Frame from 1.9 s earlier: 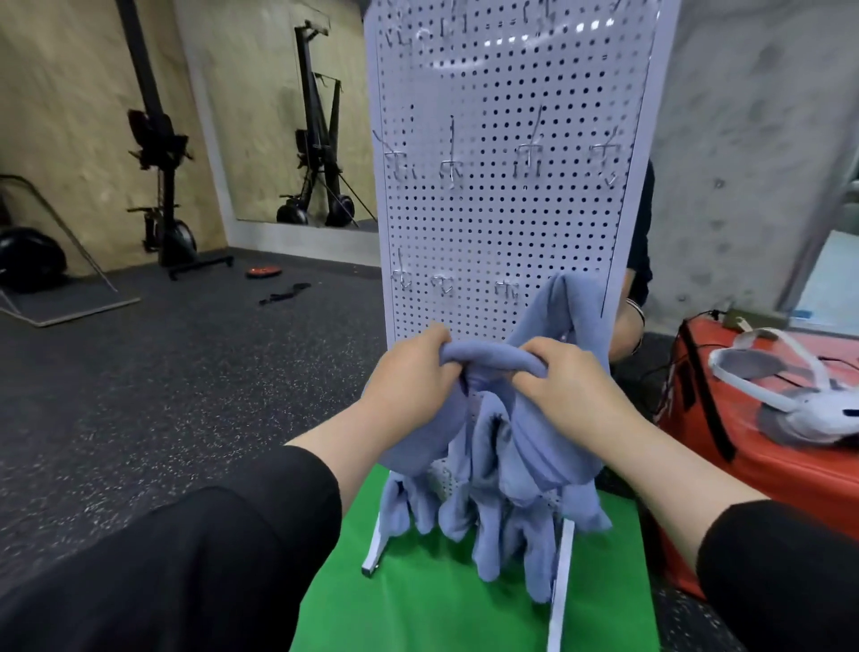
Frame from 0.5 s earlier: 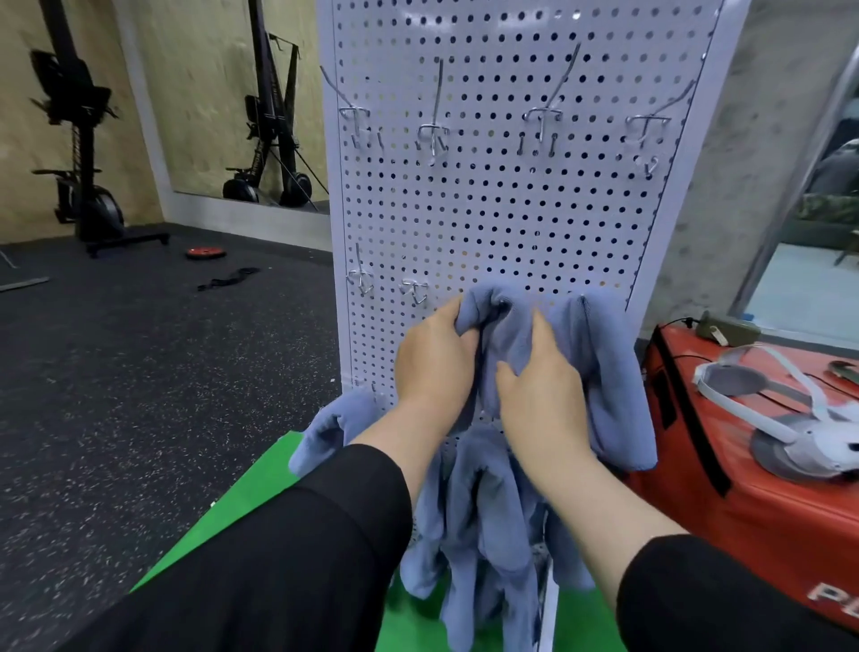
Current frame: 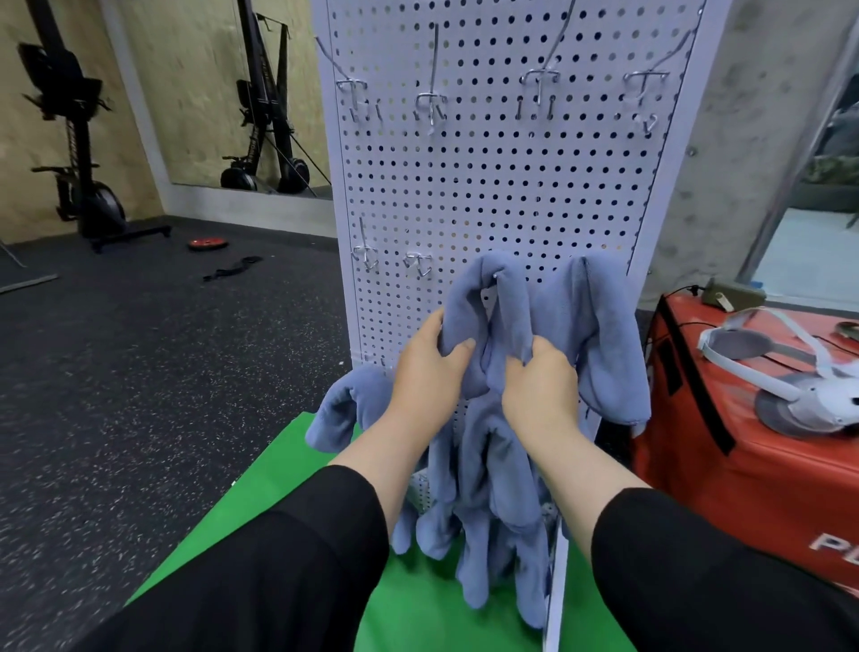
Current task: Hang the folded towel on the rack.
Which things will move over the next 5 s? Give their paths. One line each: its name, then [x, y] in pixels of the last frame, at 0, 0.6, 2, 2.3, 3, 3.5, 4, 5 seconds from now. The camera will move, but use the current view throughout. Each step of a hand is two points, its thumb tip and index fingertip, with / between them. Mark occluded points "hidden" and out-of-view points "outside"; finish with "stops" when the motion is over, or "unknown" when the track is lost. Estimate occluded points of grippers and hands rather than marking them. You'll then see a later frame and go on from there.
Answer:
folded blue towel: hidden hidden outside [245, 634] [419, 387] [406, 243] [423, 260] [437, 263]
left hand: [464, 341]/[471, 334] [398, 384]/[395, 339] outside outside [358, 423]/[360, 398] [325, 272]/[334, 286] [376, 295]/[373, 304] [360, 371]/[349, 340]
right hand: [521, 360]/[517, 371] [445, 440]/[472, 374] outside outside [421, 413]/[408, 392] [428, 227]/[408, 219] [417, 279]/[394, 287] [381, 386]/[396, 327]

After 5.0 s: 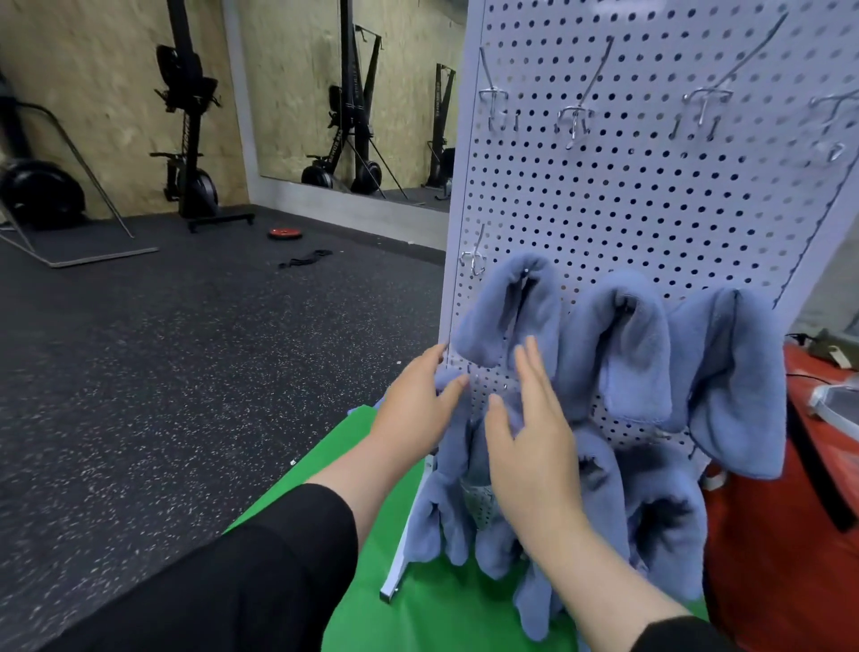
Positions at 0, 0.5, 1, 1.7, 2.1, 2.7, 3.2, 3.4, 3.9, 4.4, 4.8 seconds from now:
folded blue towel: outside outside outside [316, 565] [440, 390] [455, 251] [727, 113] [807, 55] outside [779, 53] [706, 139]
left hand: [463, 377]/[452, 344] [208, 604]/[182, 628] outside [290, 571]/[285, 559] [403, 404]/[408, 392] [401, 258]/[421, 237] [719, 110]/[722, 124] [812, 73]/[818, 93] outside/[838, 52] [847, 42]/outside [780, 131]/[807, 118]
right hand: [494, 395]/[515, 338] outside/[287, 644] outside [300, 597]/[319, 551] [451, 419]/[441, 403] [498, 252]/[469, 237] outside outside outside outside outside

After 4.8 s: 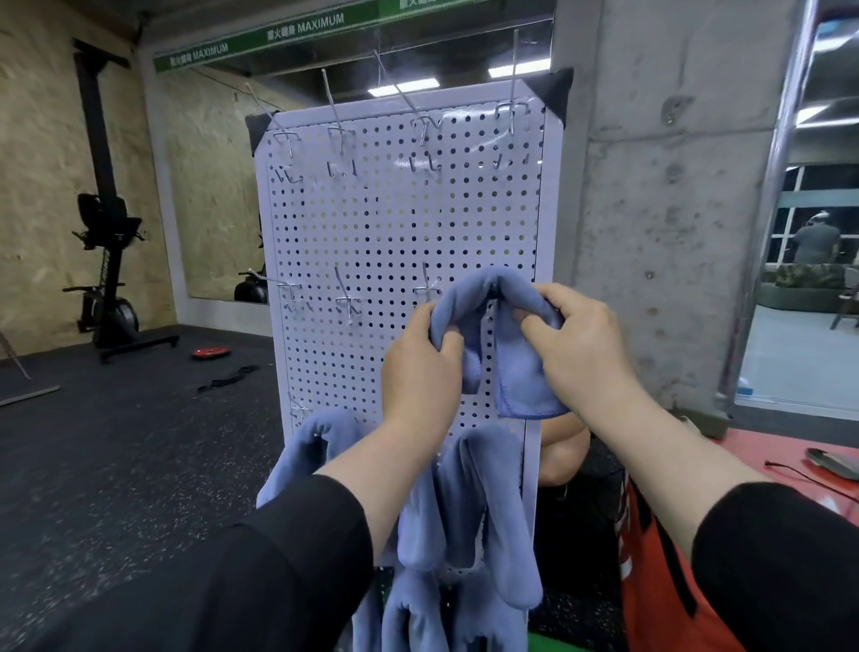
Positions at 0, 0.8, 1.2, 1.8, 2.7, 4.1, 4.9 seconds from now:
folded blue towel: [494, 286] [512, 300] stops
folded blue towel: outside outside outside outside outside [394, 246] [412, 274]
left hand: [446, 331]/[460, 322] [443, 406]/[440, 364] [179, 628]/[194, 596] outside outside [332, 280]/[340, 302] [396, 336]/[398, 333]
right hand: [527, 314]/[516, 307] [487, 409]/[519, 337] outside/[214, 630] outside outside [451, 247]/[438, 247] [434, 328]/[420, 312]

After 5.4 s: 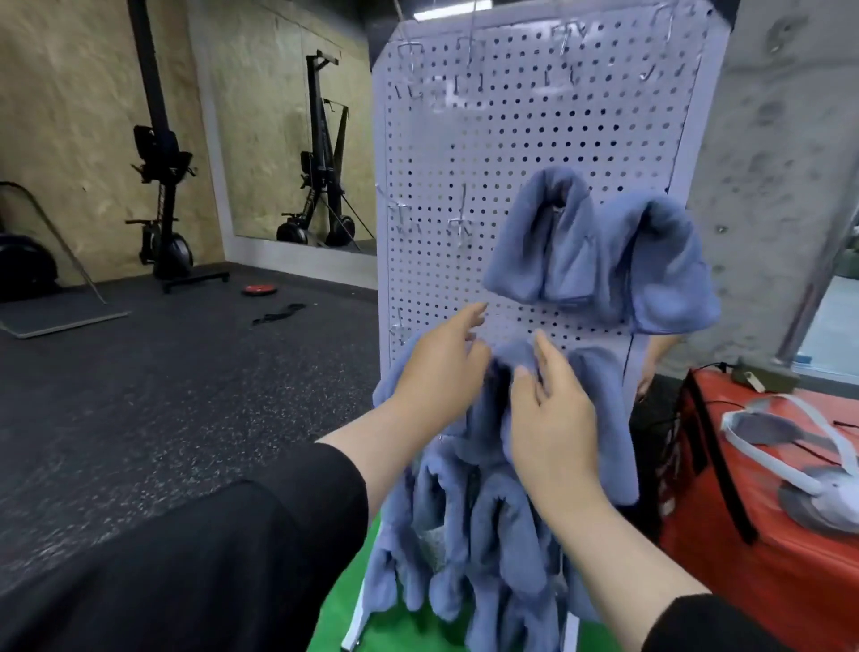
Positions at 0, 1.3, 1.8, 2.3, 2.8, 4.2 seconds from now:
folded blue towel: hidden outside [267, 651] [430, 498] [509, 302] [364, 204]
left hand: [478, 340]/[486, 305] outside [257, 645]/[250, 636] [420, 487]/[412, 479] [441, 322]/[457, 310] [372, 265]/[370, 255]
right hand: [524, 368]/[536, 327] outside outside/[286, 626] [449, 510]/[444, 478] [558, 295]/[543, 276] [406, 244]/[407, 211]

